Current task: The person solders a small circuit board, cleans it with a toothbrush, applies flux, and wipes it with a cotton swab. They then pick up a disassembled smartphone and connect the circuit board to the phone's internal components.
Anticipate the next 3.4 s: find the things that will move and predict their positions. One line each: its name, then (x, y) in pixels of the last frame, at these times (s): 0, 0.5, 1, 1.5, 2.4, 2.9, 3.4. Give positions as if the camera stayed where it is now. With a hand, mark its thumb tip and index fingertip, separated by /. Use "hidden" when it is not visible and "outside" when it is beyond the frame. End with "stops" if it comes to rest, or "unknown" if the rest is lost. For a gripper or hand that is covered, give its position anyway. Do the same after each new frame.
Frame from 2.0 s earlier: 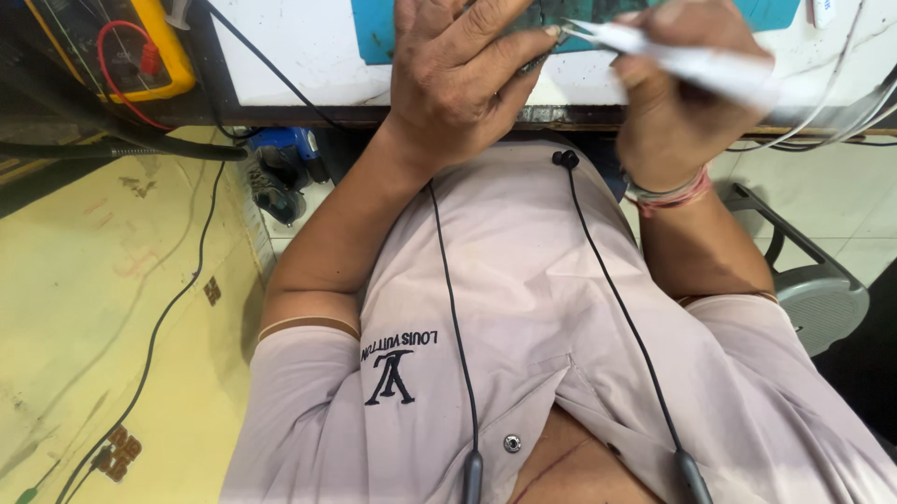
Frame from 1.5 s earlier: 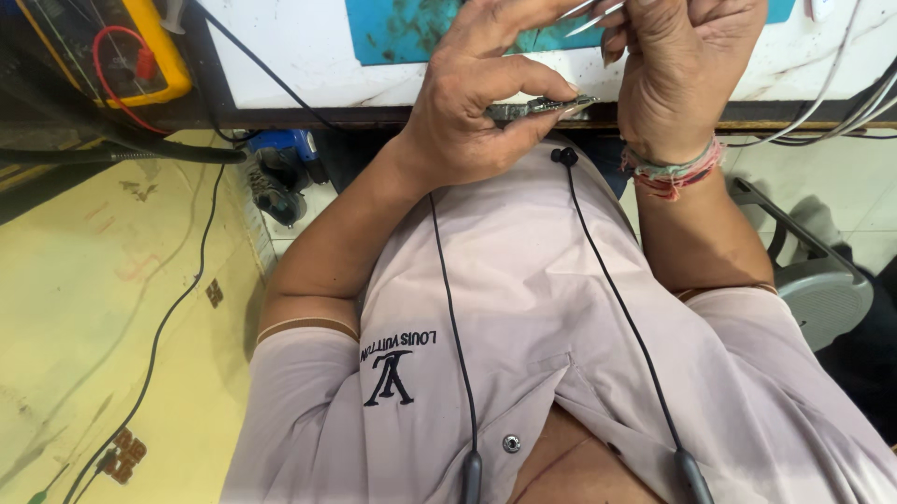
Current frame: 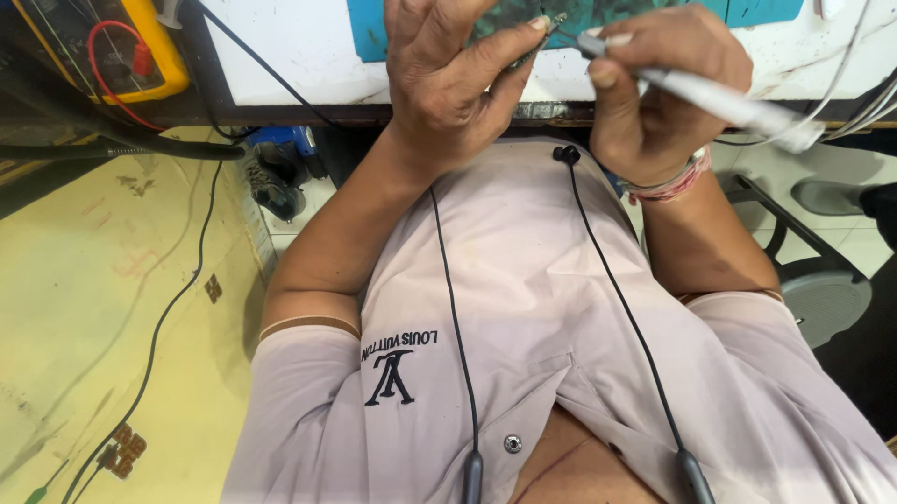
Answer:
metal tweezers: (694, 90) (654, 13) (665, 16) outside outside stops
small circuit board: (544, 34) (523, 37) (528, 39) (496, 130) outside outside outside
left hand: (536, 49)/(538, 30) (533, 41)/(526, 28) (540, 38)/(533, 29) (547, 123)/(545, 110) outside outside outside
right hand: (593, 63)/(627, 45) (618, 19)/(610, 19) (654, 24)/(622, 26) outside outside outside outside

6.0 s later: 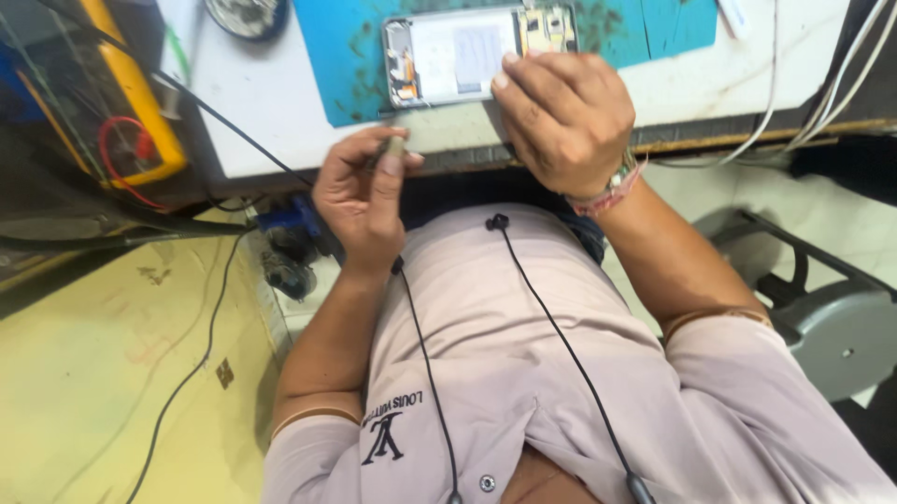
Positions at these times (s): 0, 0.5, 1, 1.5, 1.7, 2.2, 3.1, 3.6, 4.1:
small circuit board: (388, 144) (407, 154) (413, 148) (447, 150) (426, 147) (410, 109) (405, 97) hidden hidden
disassembled smartphone: (476, 56) (449, 85) (449, 85) (449, 85) (449, 85) (429, 95) (455, 88) (477, 92) (495, 96)
left hand: (390, 155)/(383, 142) (417, 162)/(411, 149) (415, 158)/(415, 132) (443, 188)/(426, 151) (414, 159)/(411, 136) (403, 115)/(401, 102) (412, 134)/(399, 106) (457, 181)/(453, 154) (447, 180)/(447, 137)
right hand: (506, 100)/(497, 72) (490, 13)/(513, 3) (468, 42)/(471, 34) (461, 141)/(461, 136) (440, 125)/(441, 117) (457, 62)/(465, 67) (490, 124)/(495, 72) unknown

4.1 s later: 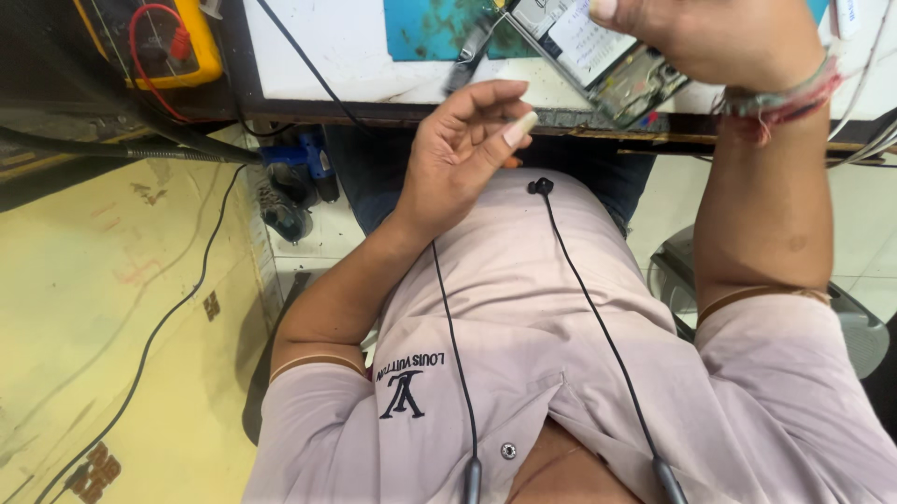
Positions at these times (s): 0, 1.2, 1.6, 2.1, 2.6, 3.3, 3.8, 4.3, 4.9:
disassembled smartphone: (591, 49) (560, 153) (551, 153) (550, 153) (545, 154) (540, 151) (551, 148) (552, 149) (558, 154)
left hand: (513, 135)/(520, 88) (553, 107)/(555, 137) (556, 91)/(554, 145) (549, 122)/(557, 140) (547, 117)/(558, 130) (552, 111)/(558, 120) (558, 115)/(550, 137) (553, 117)/(563, 122) (555, 125)/(568, 133)
right hand: (608, 16)/(622, 18) (599, 77)/(595, 60) (600, 79)/(590, 62) (601, 89)/(591, 72) (604, 101)/(589, 77) (604, 104)/(594, 78) (603, 111)/(585, 78) (615, 112)/(588, 87) (589, 91)/(594, 85)

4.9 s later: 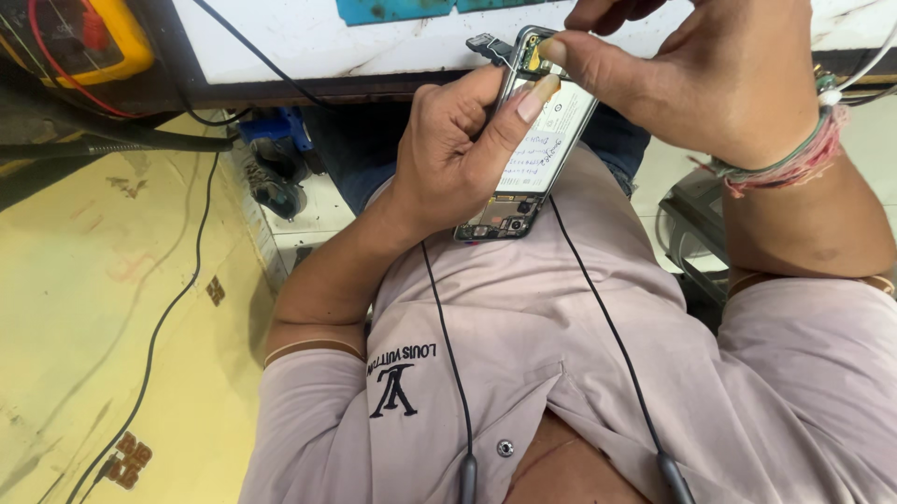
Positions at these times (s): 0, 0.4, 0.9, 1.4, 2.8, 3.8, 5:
left hand: (535, 97)/(553, 103) (530, 89)/(544, 112) (515, 66)/(511, 128) (516, 72)/(519, 125) (509, 71)/(493, 134) (508, 71)/(505, 131) (516, 67)/(499, 129)
right hand: (575, 51)/(581, 43) (575, 48)/(582, 47) (604, 42)/(609, 50) (602, 53)/(609, 52) (599, 72)/(604, 51) (594, 50)/(608, 44) (583, 48)/(601, 30)

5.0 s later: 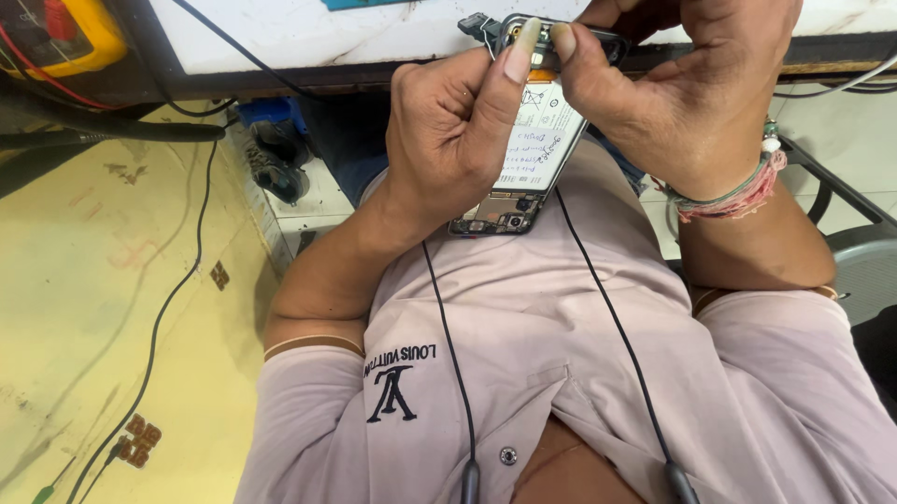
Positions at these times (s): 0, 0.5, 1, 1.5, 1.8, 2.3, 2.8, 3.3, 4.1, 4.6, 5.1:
small circuit board: (548, 39) (555, 39) (560, 42) (557, 43) (558, 44) (556, 37) (555, 37) (554, 35) (574, 49) (581, 55) (584, 55)
disassembled smartphone: (531, 132) (531, 126) (534, 123) (534, 122) (535, 123) (530, 120) (530, 121) (530, 120) (548, 128) stops
left hand: (515, 57)/(497, 122) (522, 45)/(503, 113) (513, 53)/(512, 117) (511, 52)/(520, 106) (513, 53)/(520, 109) (509, 49)/(504, 118) (509, 50)/(499, 119) (511, 44)/(499, 114) (536, 58)/(533, 120) (540, 67)/(544, 115) (531, 68)/(534, 123)
right hand: (590, 33)/(610, 13) (600, 40)/(622, 22) (619, 35)/(641, 20) (628, 39)/(648, 22) (635, 36)/(656, 19) (625, 47)/(643, 35) (630, 44)/(646, 29) (624, 48)/(640, 35) (618, 49)/(652, 33) (614, 70)/(647, 34) (611, 82)/(640, 38)

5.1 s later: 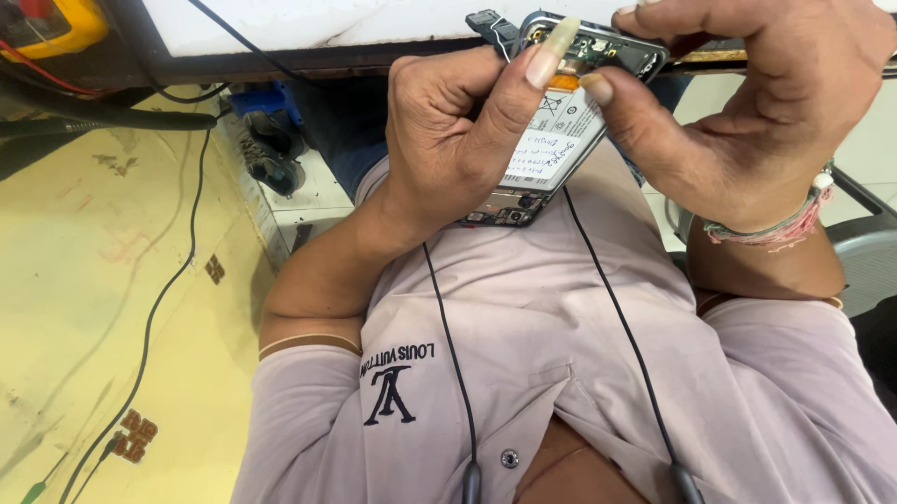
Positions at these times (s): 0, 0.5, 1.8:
left hand: (540, 64)/(541, 120) (538, 66)/(553, 110) (560, 75)/(558, 109)
right hand: (621, 79)/(653, 32) (670, 42)/(669, 39) (647, 53)/(692, 31)

